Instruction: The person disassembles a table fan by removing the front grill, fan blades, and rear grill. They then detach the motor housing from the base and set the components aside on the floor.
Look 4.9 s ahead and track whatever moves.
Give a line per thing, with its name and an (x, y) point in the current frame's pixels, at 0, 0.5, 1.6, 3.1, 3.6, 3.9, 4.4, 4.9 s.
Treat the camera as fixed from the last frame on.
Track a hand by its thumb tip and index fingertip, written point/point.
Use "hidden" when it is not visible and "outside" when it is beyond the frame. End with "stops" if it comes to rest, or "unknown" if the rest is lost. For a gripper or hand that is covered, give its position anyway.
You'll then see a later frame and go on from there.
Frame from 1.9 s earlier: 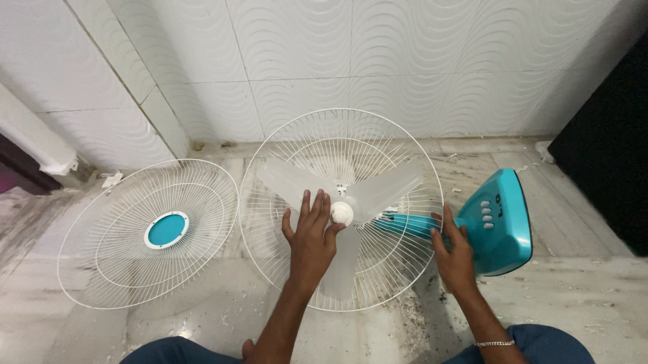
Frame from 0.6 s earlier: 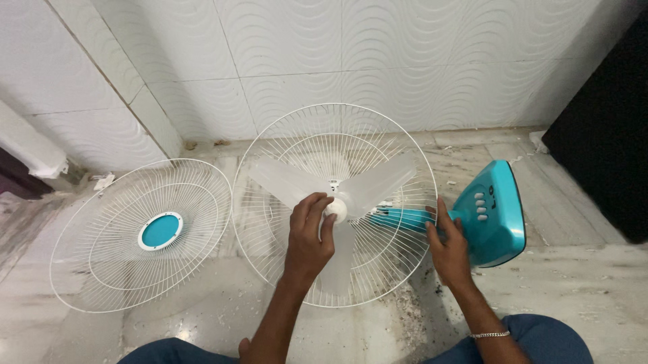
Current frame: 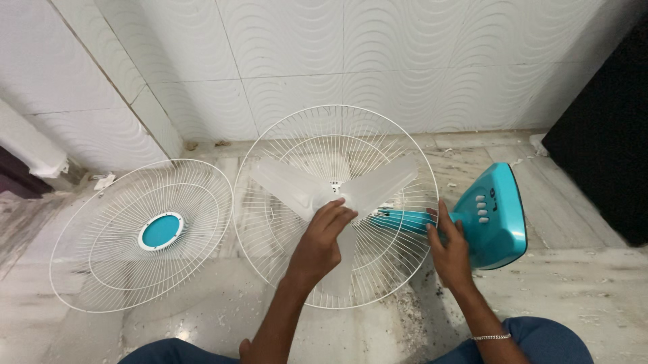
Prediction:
white round blade cap: (337, 211) (337, 211) (314, 210) (214, 205) (140, 222) (143, 223) (150, 219) (152, 222)
left hand: (332, 232)/(355, 214) (344, 222)/(333, 206) (317, 226)/(306, 199) (232, 216)/(216, 198) (154, 225)/(128, 212) (158, 228)/(134, 212) (162, 225)/(142, 210) (170, 208)/(140, 200)
right hand: (429, 226)/(441, 199) (430, 227)/(441, 199) (444, 218)/(450, 199) (288, 202)/(287, 193) (278, 220)/(279, 196) (277, 218)/(274, 199) stops

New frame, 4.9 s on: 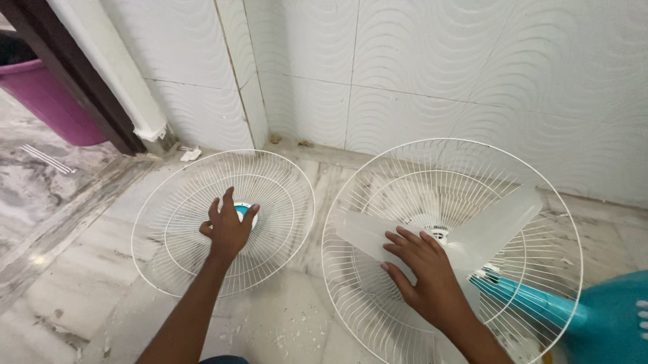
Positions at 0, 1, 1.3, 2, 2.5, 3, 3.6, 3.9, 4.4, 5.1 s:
white round blade cap: (237, 220) (244, 231) stops
translucent three-blade fan propeller: (449, 255) (456, 276) (463, 277) (463, 277) (452, 273) (447, 271) (460, 277) (461, 270) (463, 273) (461, 268)
left hand: (257, 210)/(230, 192) (467, 306)/(425, 235) (472, 320)/(455, 259) (465, 318)/(436, 256) (438, 295)/(415, 265) (411, 280)/(415, 287) (422, 278)/(418, 279) (434, 275)/(426, 262) (467, 286)/(445, 257) (467, 288)/(444, 264)
right hand: (385, 268)/(385, 250) (509, 305)/(522, 269) (583, 336)/(608, 302) (596, 351)/(613, 328) (585, 352)/(598, 335) (589, 354)/(587, 345) (507, 300)/(532, 266) (476, 291)/(494, 255) (475, 286)/(501, 265) (471, 288)/(482, 276)

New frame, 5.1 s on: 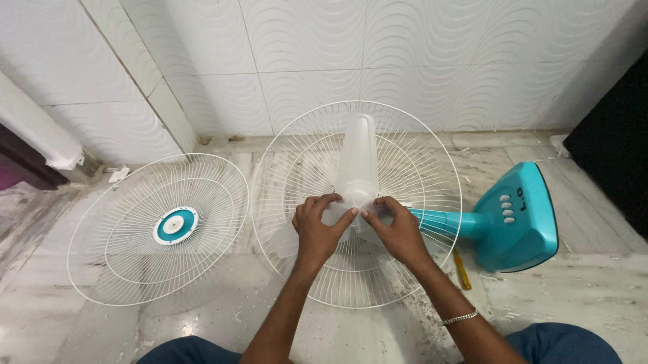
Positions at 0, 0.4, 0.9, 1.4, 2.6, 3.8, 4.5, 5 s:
translucent three-blade fan propeller: (357, 202) (356, 202) (360, 204) (363, 200) (373, 185) (288, 155) (118, 181) (56, 215)
left hand: (358, 215)/(341, 202) (357, 215)/(341, 203) (357, 217)/(342, 206) (358, 215)/(341, 206) (354, 234)/(322, 185) (299, 208)/(252, 176) (190, 216)/(157, 216) (149, 230)/(119, 231)
right hand: (364, 214)/(375, 204) (367, 214)/(374, 203) (371, 219)/(376, 207) (399, 212)/(399, 202) (459, 217)/(459, 204) (435, 234)/(451, 204) (442, 232)/(454, 208) (443, 231)/(454, 206)

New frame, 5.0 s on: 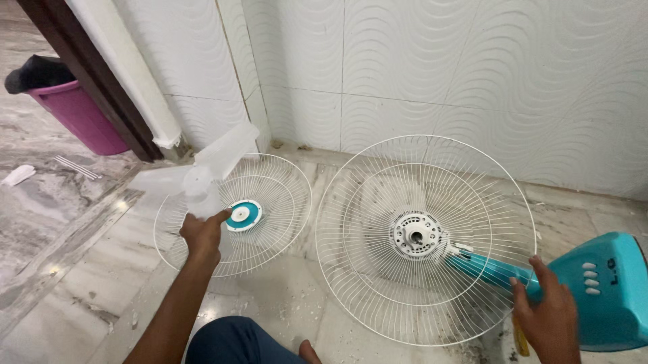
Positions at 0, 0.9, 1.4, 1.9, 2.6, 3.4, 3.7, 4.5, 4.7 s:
translucent three-blade fan propeller: (198, 182) (205, 214) (221, 210) stops
white front grill with teal center: (241, 216) (241, 216) (241, 216) (243, 212) (251, 207) (255, 208) (256, 207) (262, 209) (262, 209)
left hand: (230, 212)/(205, 207) (231, 232)/(187, 237) (224, 229)/(178, 225) (198, 252)/(161, 260) (201, 248)/(174, 248) (206, 249)/(179, 250) (206, 248)/(182, 250) (307, 207)/(286, 188) (336, 220)/(319, 198)
right hand: (514, 281)/(532, 258) (513, 278)/(533, 255) (510, 284)/(530, 261) (512, 282)/(538, 256) (511, 290)/(545, 264) (513, 289)/(539, 264) (512, 289)/(538, 263) (530, 286)/(558, 266) (547, 294)/(564, 272)

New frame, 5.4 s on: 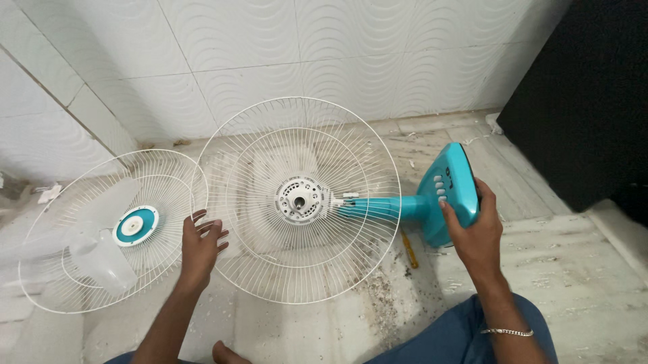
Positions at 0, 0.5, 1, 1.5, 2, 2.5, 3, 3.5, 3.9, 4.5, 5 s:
left hand: (219, 223)/(205, 211) (222, 246)/(205, 210) (220, 243)/(207, 206) (224, 245)/(208, 211) (221, 248)/(207, 214) (220, 248)/(203, 217) (212, 232)/(178, 212) (257, 231)/(238, 200) (240, 230)/(202, 202) (217, 246)/(190, 206) (220, 248)/(189, 207)
right hand: (442, 204)/(475, 179) (446, 197)/(475, 172) (446, 192)/(477, 169) (447, 192)/(476, 169) (440, 208)/(467, 192) (438, 210)/(468, 187) (410, 224)/(412, 205) (359, 233)/(357, 212) (301, 207)/(316, 180) (295, 205)/(305, 188) (302, 208)/(303, 188)

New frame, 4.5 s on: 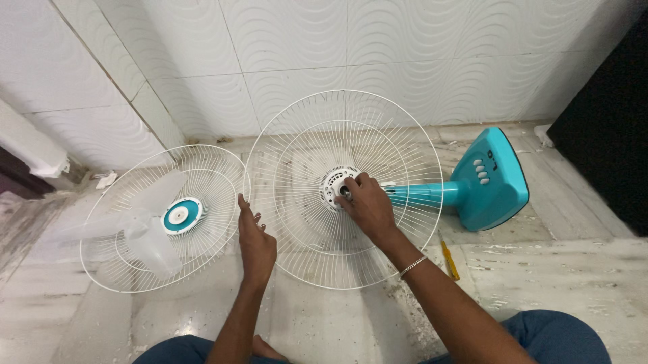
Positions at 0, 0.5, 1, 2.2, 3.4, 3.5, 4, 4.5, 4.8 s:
right hand: (336, 201)/(347, 185) (342, 204)/(345, 185) (352, 194)/(338, 183) (331, 201)/(349, 179) (361, 219)/(355, 185) (375, 216)/(373, 183) (469, 191)/(483, 165) (432, 213)/(440, 193) (433, 216)/(434, 200)

